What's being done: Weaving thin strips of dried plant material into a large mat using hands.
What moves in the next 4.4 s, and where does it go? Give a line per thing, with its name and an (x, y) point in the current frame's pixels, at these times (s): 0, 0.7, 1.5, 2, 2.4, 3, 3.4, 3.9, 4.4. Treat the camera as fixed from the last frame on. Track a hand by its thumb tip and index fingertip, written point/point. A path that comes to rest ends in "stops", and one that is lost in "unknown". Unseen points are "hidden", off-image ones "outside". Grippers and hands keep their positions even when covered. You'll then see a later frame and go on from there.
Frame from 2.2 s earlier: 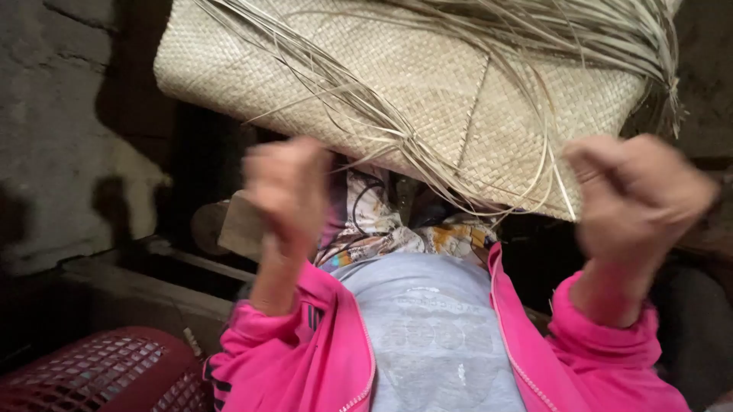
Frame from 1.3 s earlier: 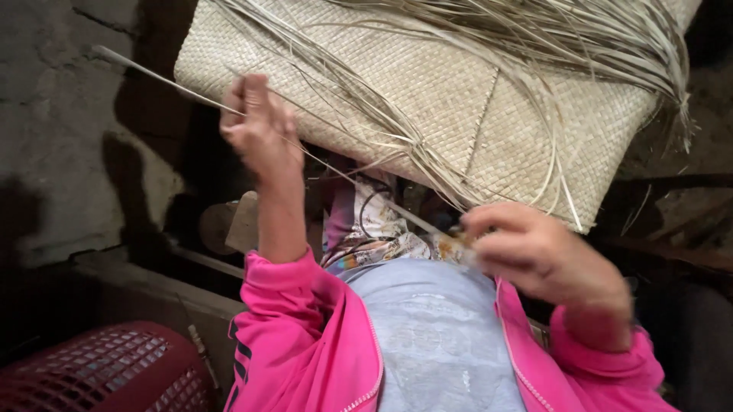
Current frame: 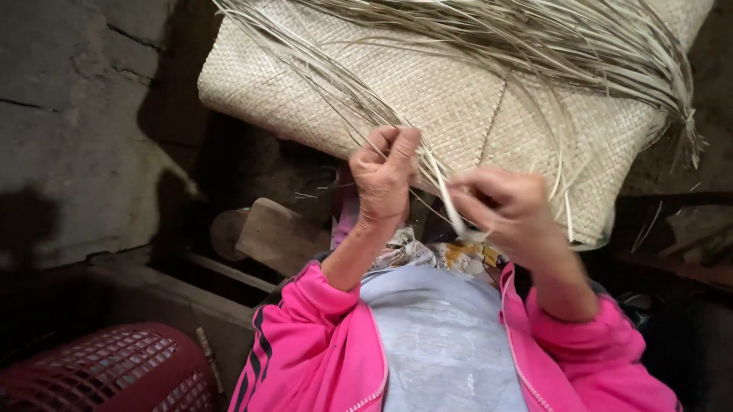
single long dried strip: (441, 189) (483, 221) (568, 242) (287, 136) (408, 202) (378, 148) (351, 132) (341, 181) (446, 180)
left hand: (415, 129)/(413, 137) (450, 153)/(447, 160) (331, 86)/(335, 92) (337, 121)/(337, 137) (383, 157)/(386, 157) (169, 93)/(181, 111) (222, 116)/(176, 140) (445, 182)/(435, 180) (437, 185)/(434, 185)
right hand: (446, 197)/(444, 188) (452, 176)/(450, 168) (609, 195)/(602, 167) (603, 188)/(607, 186) (453, 222)/(437, 209) (653, 205)/(639, 214) (498, 185)/(492, 189) (452, 175)/(451, 185) (465, 164)/(474, 170)

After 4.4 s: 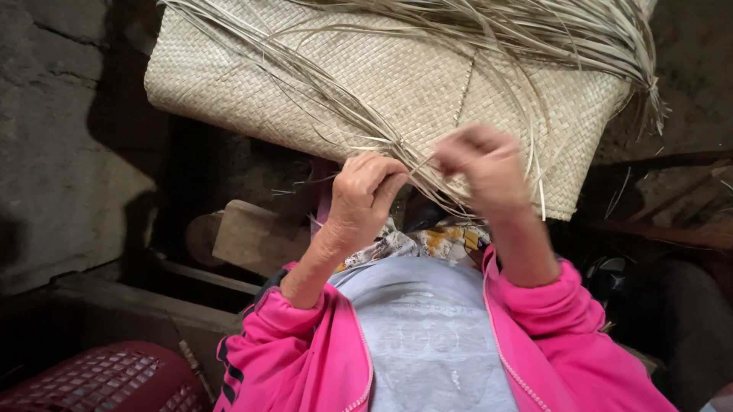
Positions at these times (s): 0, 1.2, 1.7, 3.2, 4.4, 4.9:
small knotted bunch of dried strips: (396, 142) (396, 142) (396, 142) (397, 144) (371, 135) (369, 131)
single long dried strip: (417, 168) (380, 171) (393, 170) (392, 159) (374, 162) (391, 153)
left hand: (408, 174)/(404, 174) (334, 166)/(334, 165) (397, 170)/(397, 166) (389, 147)/(386, 149) (381, 152)/(377, 155) (379, 150)/(376, 146)
right hand: (435, 149)/(444, 155) (426, 183)/(420, 179) (397, 168)/(396, 166) (393, 161)/(399, 158) (381, 152)/(378, 154) (379, 142)/(371, 146)

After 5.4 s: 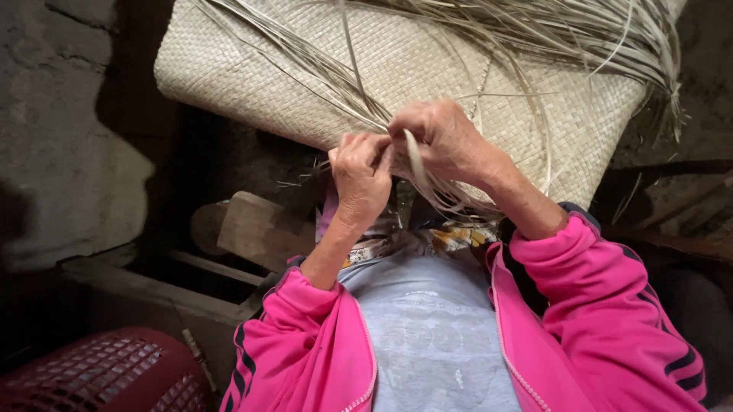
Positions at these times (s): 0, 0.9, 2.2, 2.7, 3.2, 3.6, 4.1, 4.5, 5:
small knotted bunch of dried strips: (385, 128) (405, 140) (408, 144) (408, 140) (411, 132) (406, 133) (412, 137) (410, 142) (426, 125)
left hand: (397, 148)/(395, 144) (401, 141)/(400, 149) (189, 38)/(172, 40) (402, 145)/(399, 139) (407, 140)/(404, 134) (409, 135)/(400, 141) (412, 134)/(398, 152) (409, 135)/(396, 149) (428, 122)/(421, 135)
right hand: (393, 145)/(394, 144) (436, 196)/(416, 201) (410, 163)/(410, 154) (415, 160)/(409, 154) (421, 130)/(420, 122) (414, 151)/(417, 146) (416, 152)/(427, 156) (412, 191)/(414, 195) (434, 156)/(444, 161)

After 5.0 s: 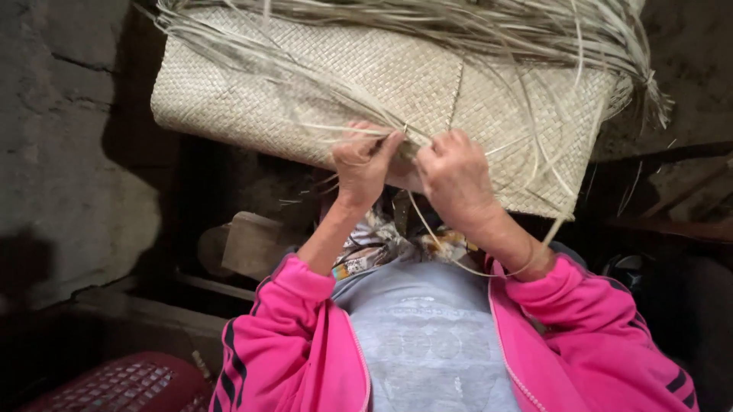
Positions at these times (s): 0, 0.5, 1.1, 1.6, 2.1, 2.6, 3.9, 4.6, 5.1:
small knotted bunch of dried strips: (405, 133) (407, 135) (412, 138) (410, 132) (422, 133) (428, 139) (412, 122) stops
left hand: (405, 130)/(400, 142) (400, 127)/(396, 137) (413, 138)/(401, 133) (408, 128)/(401, 133) (418, 133)/(410, 131) (225, 43)/(214, 55) (359, 101)/(353, 97) (389, 105)/(391, 124) (399, 110)/(392, 119)
right hand: (417, 162)/(428, 165) (413, 142)/(421, 147) (420, 168)/(422, 159) (428, 254)/(385, 262) (421, 169)/(434, 134) (434, 152)/(433, 175) (417, 132)/(416, 152) (413, 131)/(417, 147) (410, 135)/(417, 146)

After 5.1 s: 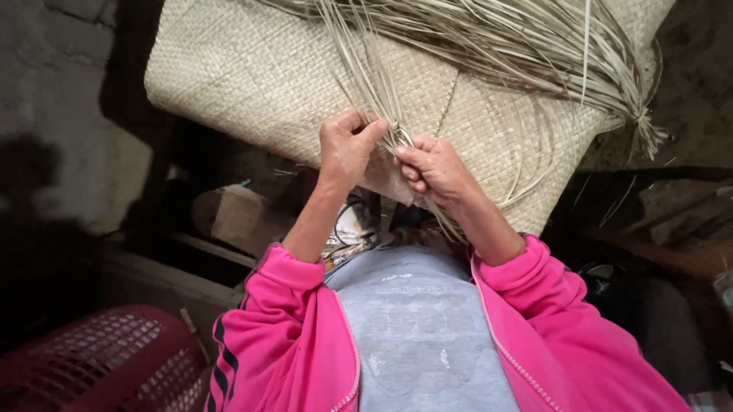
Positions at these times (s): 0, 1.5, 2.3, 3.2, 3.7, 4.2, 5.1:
left hand: (387, 120)/(380, 128) (390, 125)/(384, 126) (385, 117)/(383, 125) (379, 133)/(372, 128) (386, 120)/(383, 122) (380, 119)/(381, 128) (390, 135)/(388, 135)
right hand: (395, 146)/(401, 157) (390, 145)/(398, 157) (394, 141)/(395, 137) (389, 137)/(392, 138) (388, 138)/(389, 140) (386, 144)/(388, 148) (394, 108)/(388, 108)

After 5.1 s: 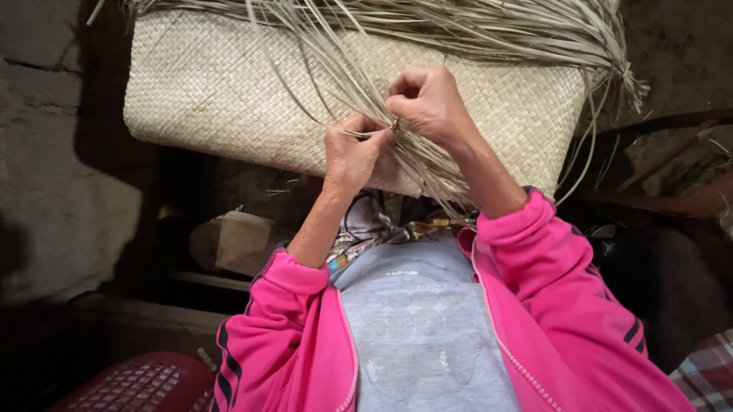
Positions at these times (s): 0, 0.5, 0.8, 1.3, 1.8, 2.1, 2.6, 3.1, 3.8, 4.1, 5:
small knotted bunch of dried strips: (394, 125) (395, 127) (398, 123) (399, 129) (398, 126) (393, 127) (394, 128) (394, 128) (388, 129) (389, 131) (391, 148)
left hand: (392, 134)/(390, 134) (392, 130)/(386, 127) (385, 130)/(385, 128) (375, 114)/(394, 98) (383, 104)/(385, 113) (367, 146)/(350, 157) (368, 122)/(356, 148) (375, 128)/(373, 128) (381, 139)/(374, 138) (380, 140)/(375, 142) (383, 147)/(373, 148)
right hand: (393, 106)/(388, 106) (306, 252)/(285, 240) (387, 133)/(406, 122) (390, 142)/(403, 133) (391, 139)/(416, 105) (386, 140)/(415, 101) (385, 142)/(417, 102) (391, 138)/(399, 137) (388, 138)/(395, 136) (420, 125)/(408, 96) (391, 155)/(383, 110)

